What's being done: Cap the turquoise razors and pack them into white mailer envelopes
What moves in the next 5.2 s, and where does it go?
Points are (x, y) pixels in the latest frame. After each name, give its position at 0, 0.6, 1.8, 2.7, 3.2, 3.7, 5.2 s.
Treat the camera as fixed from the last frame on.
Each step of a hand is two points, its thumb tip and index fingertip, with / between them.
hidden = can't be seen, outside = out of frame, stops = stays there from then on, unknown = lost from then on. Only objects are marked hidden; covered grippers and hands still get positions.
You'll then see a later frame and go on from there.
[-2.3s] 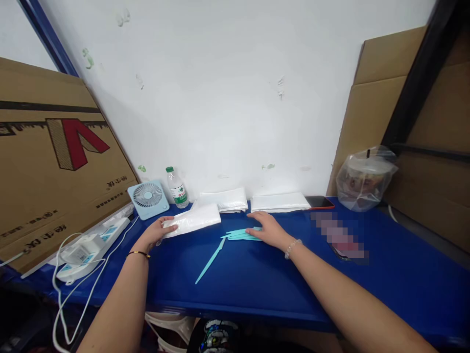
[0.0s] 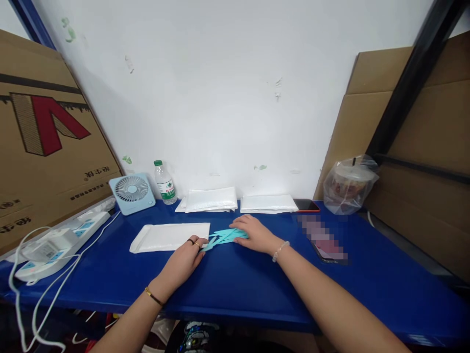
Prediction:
turquoise razor: (208, 245) (213, 223) (238, 222) (235, 220) (235, 220) hidden hidden
turquoise razor: hidden (253, 208) (235, 234) (235, 234) (235, 234) (235, 231) hidden
left hand: (204, 251)/(210, 245) (209, 231)/(212, 229) (236, 223)/(236, 228) (235, 223)/(233, 225) (231, 224)/(232, 219) (236, 231)/(234, 232) (234, 227)/(233, 223)
right hand: (235, 242)/(229, 228) (251, 213)/(251, 214) (247, 218)/(246, 221) (244, 224)/(244, 223) (255, 226)/(255, 223) (247, 225)/(246, 224) (253, 223)/(254, 222)

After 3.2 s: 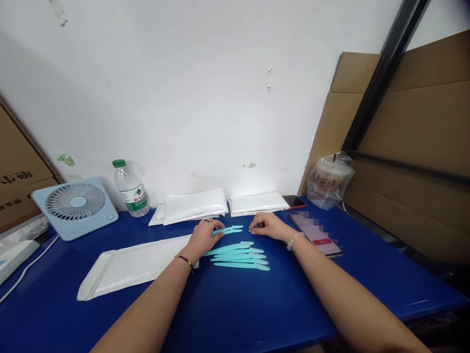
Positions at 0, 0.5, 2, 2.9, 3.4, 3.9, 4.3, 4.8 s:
turquoise razor: hidden hidden (239, 257) (239, 257) (241, 258) (234, 234) (227, 234) hidden
left hand: (224, 233)/(224, 226) (233, 241)/(229, 242) (230, 237)/(227, 232) (229, 235)/(226, 235) (240, 254)/(236, 255) (235, 238)/(230, 240) (229, 238)/(226, 234) (241, 256)/(238, 258)
right hand: (252, 232)/(250, 228) (245, 233)/(243, 231) (249, 229)/(249, 226) (247, 231)/(249, 233) (245, 236)/(245, 235) (244, 239)/(245, 240) (249, 232)/(247, 228) (244, 239)/(243, 239)

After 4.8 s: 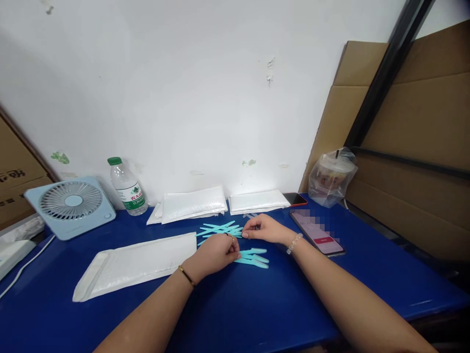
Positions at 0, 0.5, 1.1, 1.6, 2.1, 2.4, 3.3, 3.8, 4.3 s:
turquoise razor: (242, 261) (235, 236) hidden hidden hidden hidden hidden hidden hidden
turquoise razor: (245, 258) (245, 258) (244, 264) (235, 238) (231, 241) hidden hidden hidden hidden
turquoise razor: (243, 252) (243, 252) (243, 252) (243, 252) (243, 252) (239, 248) (232, 219) stops
left hand: (240, 255)/(237, 257) (235, 240)/(230, 242) (244, 266)/(239, 263) (236, 239)/(232, 241) (233, 245)/(229, 240) (235, 247)/(232, 248) (222, 220)/(226, 219) (223, 224)/(226, 221) (223, 224)/(226, 221)
right hand: (244, 237)/(243, 237) (243, 234)/(241, 236) (245, 230)/(244, 229) (245, 240)/(244, 240) (249, 230)/(249, 228) (250, 245)/(248, 241) (253, 210)/(251, 208) stops

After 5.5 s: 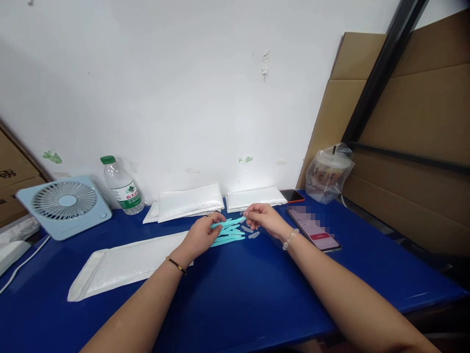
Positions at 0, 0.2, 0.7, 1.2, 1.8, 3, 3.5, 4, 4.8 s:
turquoise razor: (228, 223) (228, 224) (232, 255) stops
turquoise razor: hidden hidden (226, 233) (226, 224) (228, 222) (230, 230) (229, 229) (224, 227) (230, 234)
clear razor cap: (244, 218) (242, 220) (251, 252) stops
clear razor cap: hidden hidden hidden (245, 221) (240, 215) (241, 226) (240, 226) (244, 215) (240, 229)
left hand: (221, 226)/(225, 222) (222, 227)/(226, 224) (228, 242)/(231, 238) (223, 229)/(222, 233) (223, 225)/(224, 230) (225, 229)/(225, 233) (226, 229)/(224, 234) (221, 227)/(219, 231) (230, 236)/(227, 238)
right hand: (245, 213)/(246, 217) (243, 217)/(245, 220) (251, 237)/(250, 231) (245, 226)/(245, 226) (240, 218)/(239, 219) (242, 229)/(238, 225) (242, 229)/(238, 225) (249, 216)/(245, 214) (239, 224)/(241, 227)

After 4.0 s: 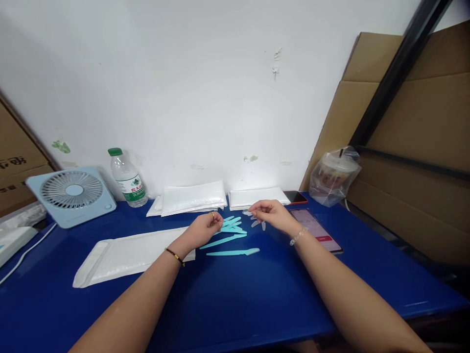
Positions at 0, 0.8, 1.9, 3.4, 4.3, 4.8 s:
turquoise razor: (227, 224) (233, 231) (227, 248) stops
clear razor cap: (248, 213) (242, 227) (246, 245) stops
clear razor cap: hidden hidden (247, 212) (246, 211) (245, 220) (243, 223)
left hand: (223, 223)/(222, 227) (232, 233)/(230, 235) (229, 229)/(226, 229) stops
right hand: (252, 214)/(249, 212) (242, 222)/(243, 225) (252, 207)/(254, 207) (250, 212)/(249, 210) (246, 218)/(243, 220) (244, 223)/(241, 226)

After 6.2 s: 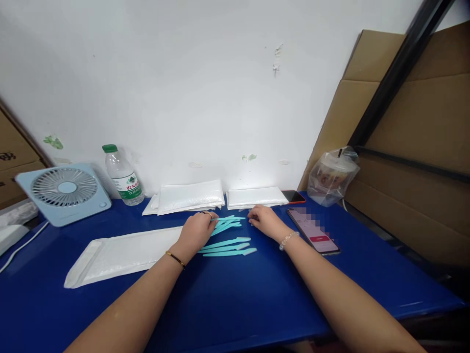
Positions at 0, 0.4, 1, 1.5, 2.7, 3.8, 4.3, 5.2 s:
turquoise razor: (228, 220) (229, 213) (231, 211) (231, 211) (231, 205) (235, 211) (234, 211) (238, 246)
clear razor cap: (250, 217) (249, 207) (246, 206) (249, 206) (230, 225) (249, 203) (248, 204) (256, 241)
left hand: (217, 219)/(219, 221) (223, 216)/(223, 221) (220, 216)/(223, 217) (219, 215)/(221, 216) (226, 214)/(224, 218) (225, 217)/(226, 220) (225, 218)/(226, 221) (219, 230)/(218, 231)
right hand: (252, 220)/(249, 221) (250, 213)/(250, 213) (251, 203)/(250, 203) (253, 202)/(252, 205) (232, 227)/(233, 224) (255, 200)/(252, 196) (252, 202)/(248, 198) (251, 219)/(250, 219)

